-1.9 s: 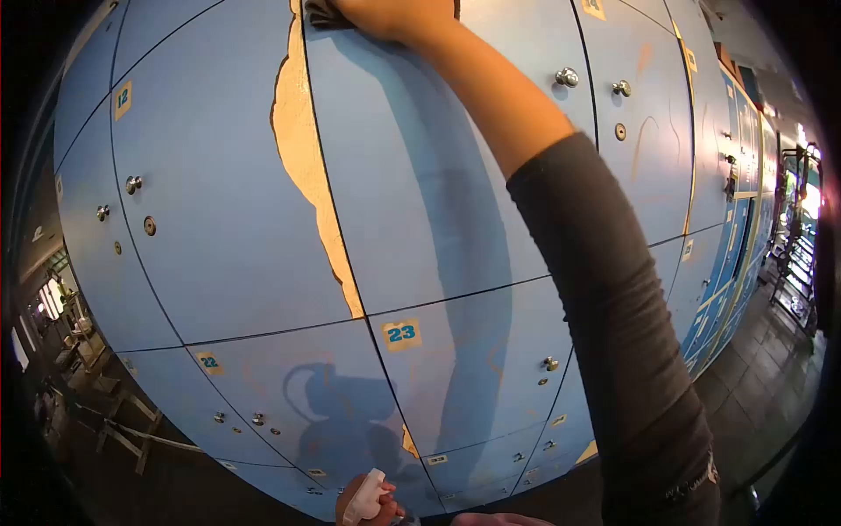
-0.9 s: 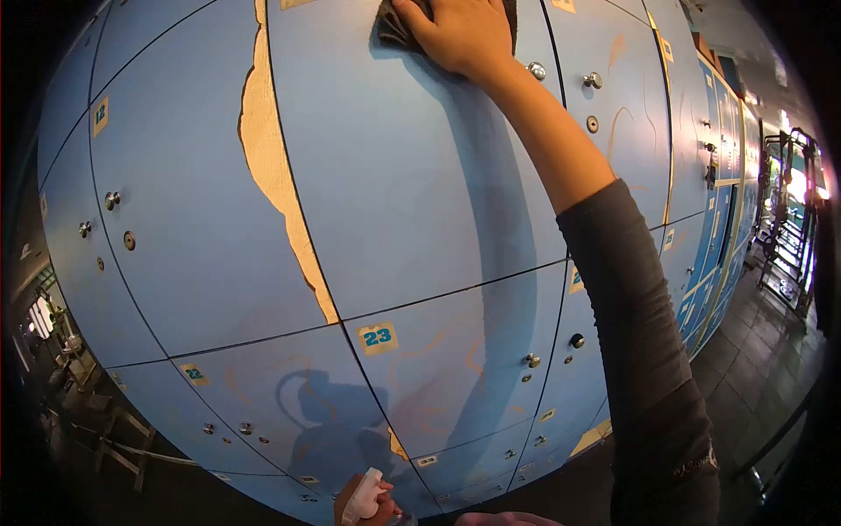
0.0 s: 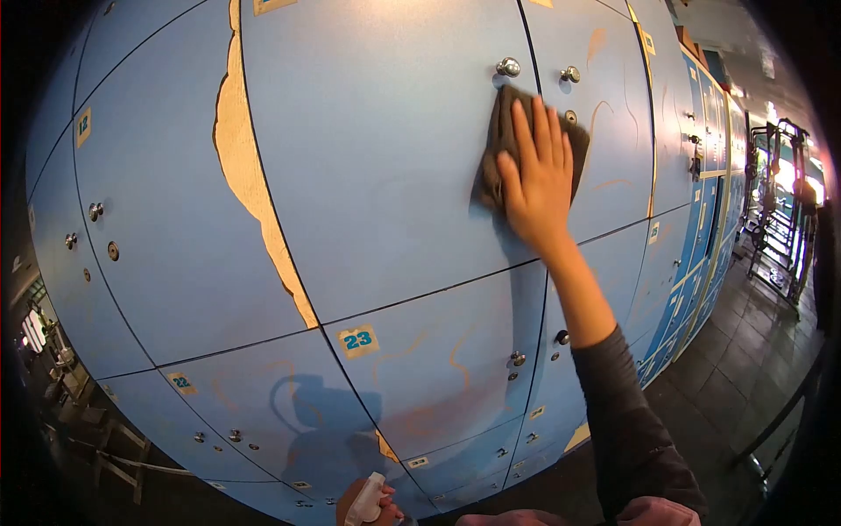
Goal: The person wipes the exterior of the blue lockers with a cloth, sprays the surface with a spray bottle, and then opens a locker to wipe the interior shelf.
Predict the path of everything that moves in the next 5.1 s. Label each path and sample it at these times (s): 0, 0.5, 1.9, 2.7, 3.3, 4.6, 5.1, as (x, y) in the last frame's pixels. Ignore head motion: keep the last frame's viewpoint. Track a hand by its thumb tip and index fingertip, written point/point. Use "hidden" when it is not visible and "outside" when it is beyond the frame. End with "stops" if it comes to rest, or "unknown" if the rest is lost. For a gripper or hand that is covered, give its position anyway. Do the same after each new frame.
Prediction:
dark brown cleaning cloth: (530, 153) (519, 277) (504, 163) (501, 152) (466, 185) (528, 138) (418, 127)
left hand: (396, 504)/(386, 487) (405, 503)/(394, 482) (409, 502)/(399, 475) (400, 500)/(390, 481) (402, 501)/(392, 481) (391, 509)/(381, 494) (386, 505)/(376, 487)
right hand: (501, 155)/(515, 107) (488, 303)/(500, 256) (469, 176)/(480, 122) (467, 165)/(474, 111) (427, 198)/(425, 141) (488, 138)/(519, 87) (364, 151)/(367, 79)

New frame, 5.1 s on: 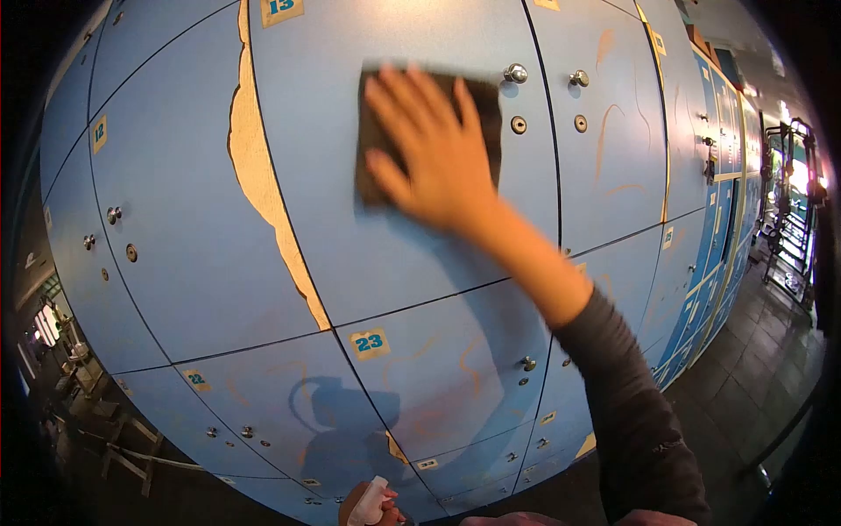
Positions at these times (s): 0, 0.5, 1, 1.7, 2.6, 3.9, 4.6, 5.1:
dark brown cleaning cloth: (426, 135) (522, 8) (368, 172) (431, 242) (661, 477) (633, 404) (648, 122) (644, 117)
clear spray bottle with white trigger: (373, 508) (357, 508) (370, 504) outside (715, 442) (655, 334) (548, 463) (555, 461)
left hand: (391, 505)/(383, 486) (376, 505)/(365, 484) (391, 503)/(387, 483) (407, 513)/(392, 488) (723, 441)/(719, 405) (665, 324)/(662, 298) (553, 457)/(538, 427) (562, 452)/(533, 428)
right hand: (373, 160)/(374, 89) outside (335, 225)/(305, 170) (409, 289)/(376, 251) (659, 454)/(643, 457) (653, 382)/(634, 380) (634, 134)/(634, 100) (629, 139)/(628, 101)

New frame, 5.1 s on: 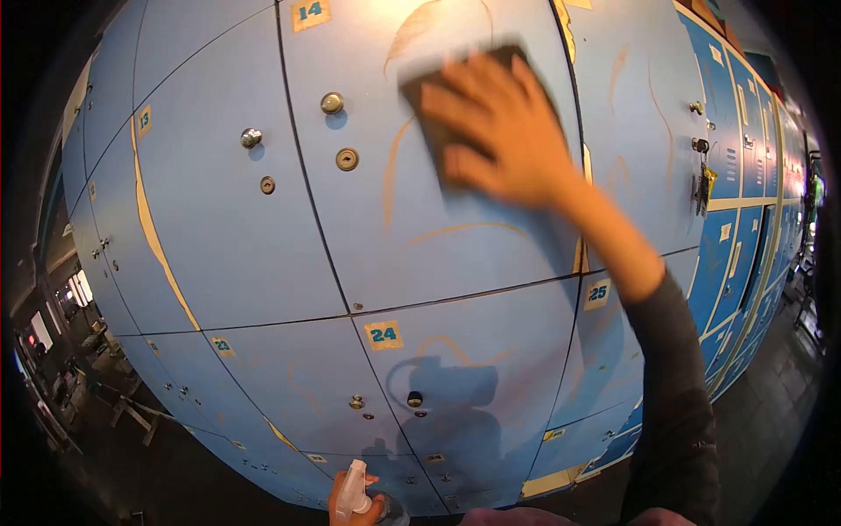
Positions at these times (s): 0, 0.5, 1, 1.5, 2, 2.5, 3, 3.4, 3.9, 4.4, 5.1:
dark brown cleaning cloth: (480, 116) (409, 60) (427, 183) (395, 41) (421, 62) (495, 75) (513, 199) (511, 212) (474, 24) (438, 269) (429, 175)
clear spray bottle with white trigger: (361, 500) (359, 499) (352, 508) (356, 506) (361, 507) (381, 497) (389, 501) (384, 505) (388, 511) (386, 512) (372, 521)
left hand: (374, 496)/(354, 461) (369, 491)/(352, 461) (363, 505)/(341, 472) (356, 498)/(348, 473) (364, 495)/(357, 475) (386, 468)/(390, 468) (404, 484)/(403, 474) (398, 493)/(396, 480) (386, 474)/(399, 492) (387, 474)/(394, 492) (369, 492)/(382, 505)
right hand: (451, 158)/(431, 100) (391, 85)/(356, 49) (410, 236)/(373, 186) (370, 64)/(348, 30) (388, 81)/(368, 39) (465, 93)/(447, 49) (479, 224)/(471, 166) (509, 256)/(472, 218) (440, 36)/outside (439, 311)/(392, 285) (400, 220)/(373, 169)

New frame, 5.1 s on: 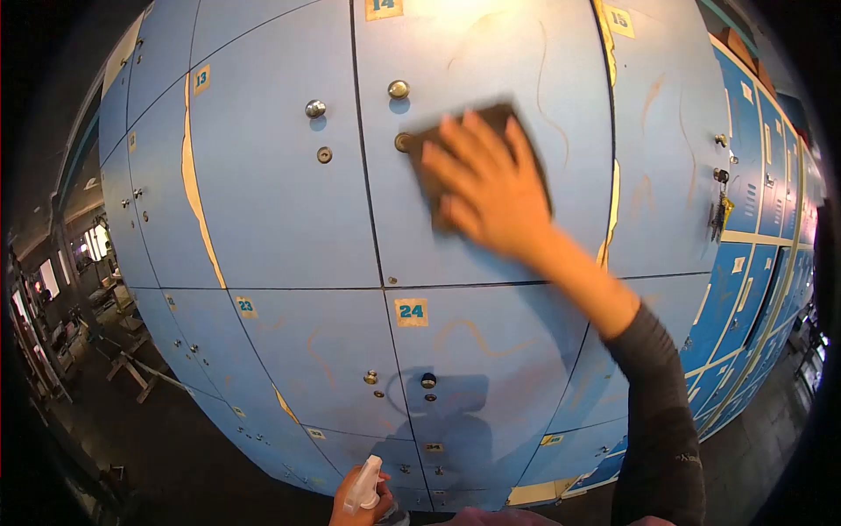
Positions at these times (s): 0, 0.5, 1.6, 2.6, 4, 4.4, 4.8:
dark brown cleaning cloth: (478, 167) (521, 96) (553, 21) (485, 121) (445, 17) (461, 285) (472, 91)
clear spray bottle with white trigger: (369, 496) (375, 493) (385, 484) (383, 492) (363, 499) stops
left hand: (372, 465)/(382, 481) (387, 467)/(396, 471) (400, 463)/(404, 471) (392, 456)/(398, 474) (365, 465)/(373, 485) (351, 472)/(371, 480) (365, 474)/(371, 491)
right hand: (447, 204)/(430, 153) (505, 115)/(487, 70) (535, 18)/outside (466, 150)/(443, 103) (408, 15)/outside (450, 316)/(424, 278) (447, 103)/(432, 59)

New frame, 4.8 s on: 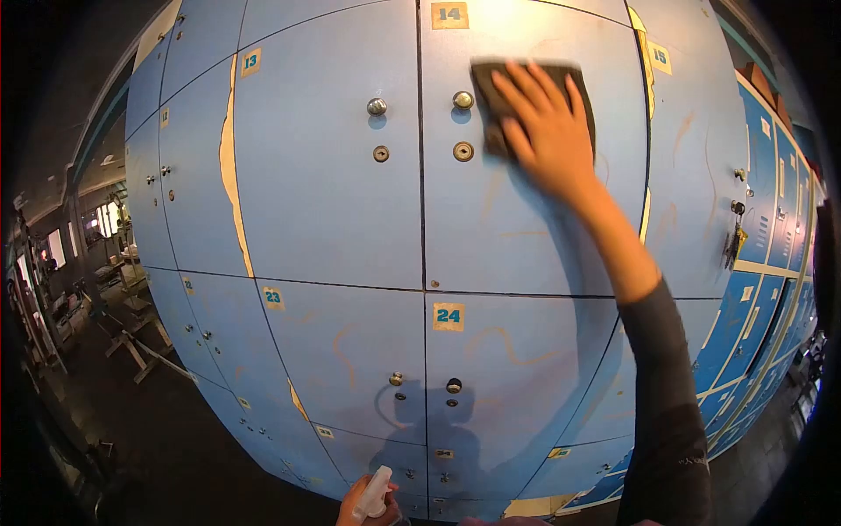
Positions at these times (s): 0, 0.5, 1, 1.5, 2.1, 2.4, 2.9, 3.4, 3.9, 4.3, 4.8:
dark brown cleaning cloth: (532, 112) (476, 78) (483, 109) (485, 288) (545, 46) (576, 202) (606, 106) (609, 169) (591, 169) (584, 68) (524, 276)
clear spray bottle with white trigger: (377, 501) (379, 504) (388, 509) (385, 492) (383, 486) (385, 490) (401, 486) (408, 488) (415, 492) (404, 491) (413, 496)
left hand: (388, 474)/(391, 492) (384, 473)/(390, 487) (407, 492)/(404, 502) (402, 481)/(397, 465) (394, 456)/(395, 473) (405, 471)/(404, 478) (423, 470)/(420, 474) (430, 492)/(419, 469) (440, 483)/(430, 477) (417, 464)/(421, 483) (426, 461)/(429, 480)
right hand: (507, 119)/(498, 76) (461, 90)/(448, 74) (455, 105)/(446, 94) (477, 300)/(453, 270) (513, 30)/outside (536, 221)/(541, 171) (577, 113)/(575, 63) (580, 180)/(581, 126) (558, 184)/(560, 134) (547, 60)/(557, 22) (506, 321)/(477, 289)

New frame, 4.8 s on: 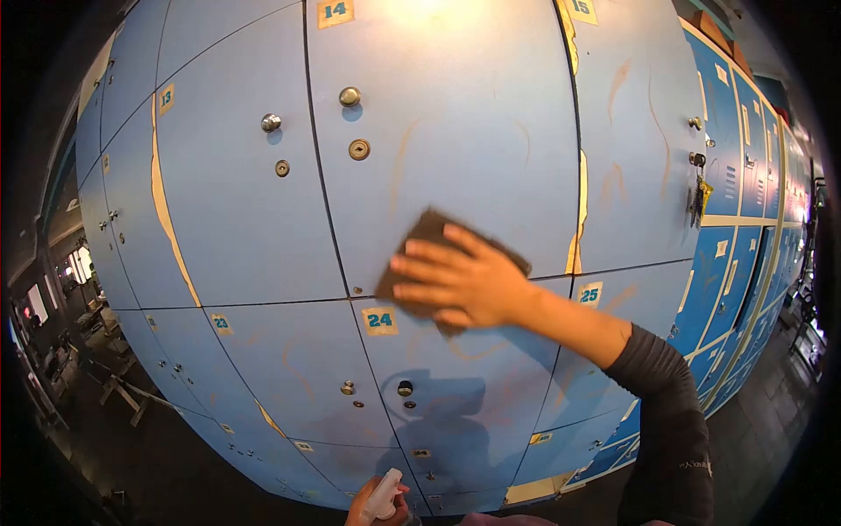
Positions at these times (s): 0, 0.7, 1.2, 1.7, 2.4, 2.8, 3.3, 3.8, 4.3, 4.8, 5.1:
dark brown cleaning cloth: (451, 268) (417, 76) (428, 162) (361, 30) (451, 238) (502, 15) (521, 298) (509, 27) (529, 361) (628, 368) (583, 279)
clear spray bottle with white trigger: (386, 502) (371, 511) (373, 506) (359, 508) (365, 508) (370, 507) (368, 509) (379, 507) (374, 478) (380, 400) (386, 466)
left hand: (393, 466)/(401, 485) (373, 478)/(381, 495) (376, 476)/(378, 492) (354, 481)/(366, 502) (368, 480)/(375, 501) (372, 474)/(380, 493) (377, 486)/(386, 489) (383, 470)/(390, 487) (400, 479)/(379, 430) (403, 397)/(381, 321) (407, 467)/(398, 412)
right hand: (440, 318)/(400, 290) (382, 93)/(365, 51) (409, 194)/(375, 151) (323, 25)/outside (438, 271)/(407, 231) outside (498, 330)/(489, 289) (473, 14)/outside (532, 369)/(523, 347) (659, 369)/(646, 344) (553, 325)/(561, 270)

